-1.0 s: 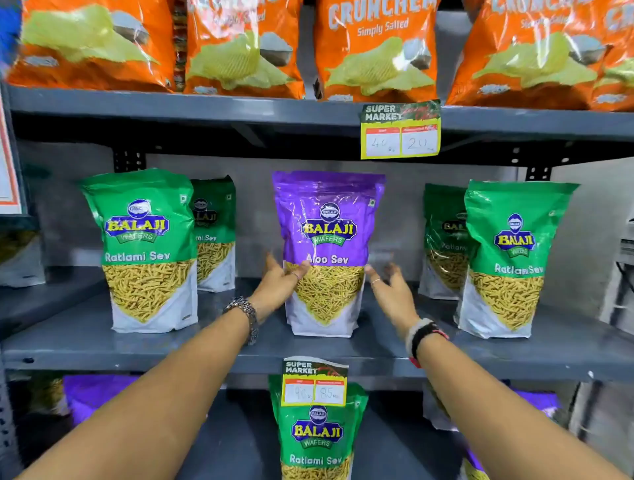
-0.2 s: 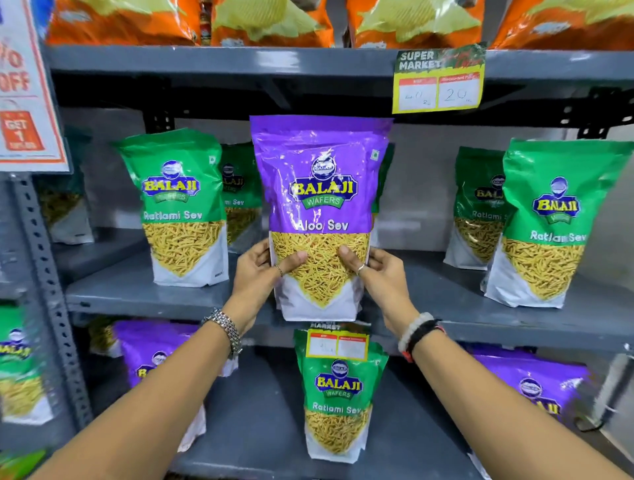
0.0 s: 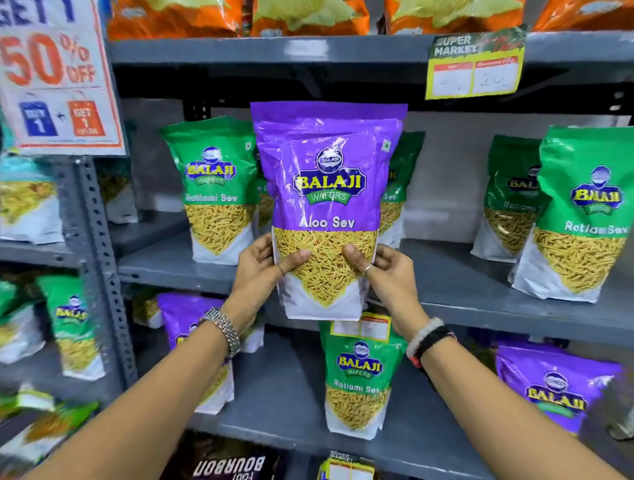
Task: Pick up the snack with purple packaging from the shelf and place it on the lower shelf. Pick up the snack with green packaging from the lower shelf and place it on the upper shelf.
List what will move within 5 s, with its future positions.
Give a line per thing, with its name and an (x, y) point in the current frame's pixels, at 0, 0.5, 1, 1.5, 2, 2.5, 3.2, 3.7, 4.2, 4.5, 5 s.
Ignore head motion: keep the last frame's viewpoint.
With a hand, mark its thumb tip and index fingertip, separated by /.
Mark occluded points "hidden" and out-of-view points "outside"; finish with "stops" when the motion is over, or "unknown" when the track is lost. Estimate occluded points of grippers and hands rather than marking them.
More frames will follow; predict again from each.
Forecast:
purple Balaji Aloo Sev pouch: (327, 213) (269, 326) (266, 366) (275, 348) stops
green Balaji Ratlami Sev pouch: (359, 379) (359, 379) (359, 379) (359, 379) (359, 379) (358, 374) (382, 390) (496, 445) (547, 226) (492, 200) (416, 206)
left hand: (306, 257)/(298, 236) (254, 378)/(235, 345) (262, 408)/(244, 377) (264, 390)/(253, 363) (262, 412)/(256, 402) (338, 409)/(328, 387) (366, 424)/(359, 405) outside/(451, 467) (524, 295)/(489, 284) (480, 245)/(456, 245) (408, 240)/(395, 235)
right hand: (345, 248)/(348, 250) (291, 370)/(300, 352) (279, 403)/(291, 382) (282, 380)/(295, 366) (312, 426)/(313, 413) (371, 413)/(390, 406) (387, 440)/(394, 421) outside (555, 302)/(563, 299) (497, 253)/(508, 262) (428, 282)/(434, 263)

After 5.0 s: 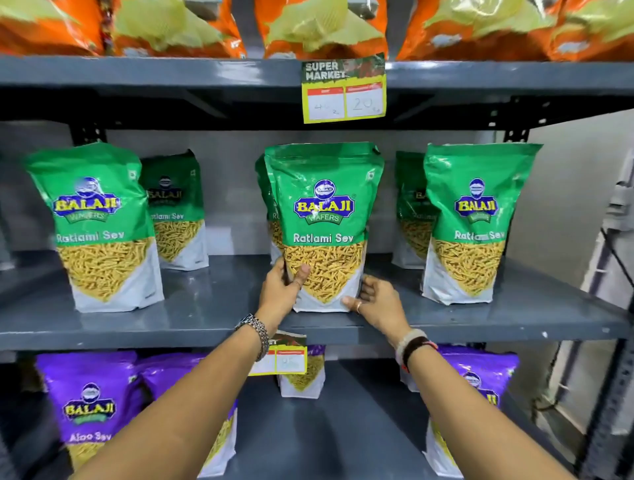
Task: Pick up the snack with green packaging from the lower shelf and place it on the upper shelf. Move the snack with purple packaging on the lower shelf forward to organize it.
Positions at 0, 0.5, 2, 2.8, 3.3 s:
purple Balaji Aloo Sev pouch: (198, 406) (198, 406) (199, 408) (287, 408) (294, 403)
green Balaji Ratlami Sev pouch: (323, 228) (300, 226) (304, 259) stops
left hand: (314, 264)/(304, 259) (297, 283)/(275, 254) (178, 450)/(172, 433) (271, 443)/(257, 429) (281, 438)/(265, 426)
right hand: (342, 304)/(348, 283) (316, 298)/(323, 280) (212, 452)/(224, 427) (302, 449)/(314, 425) (312, 441)/(325, 419)

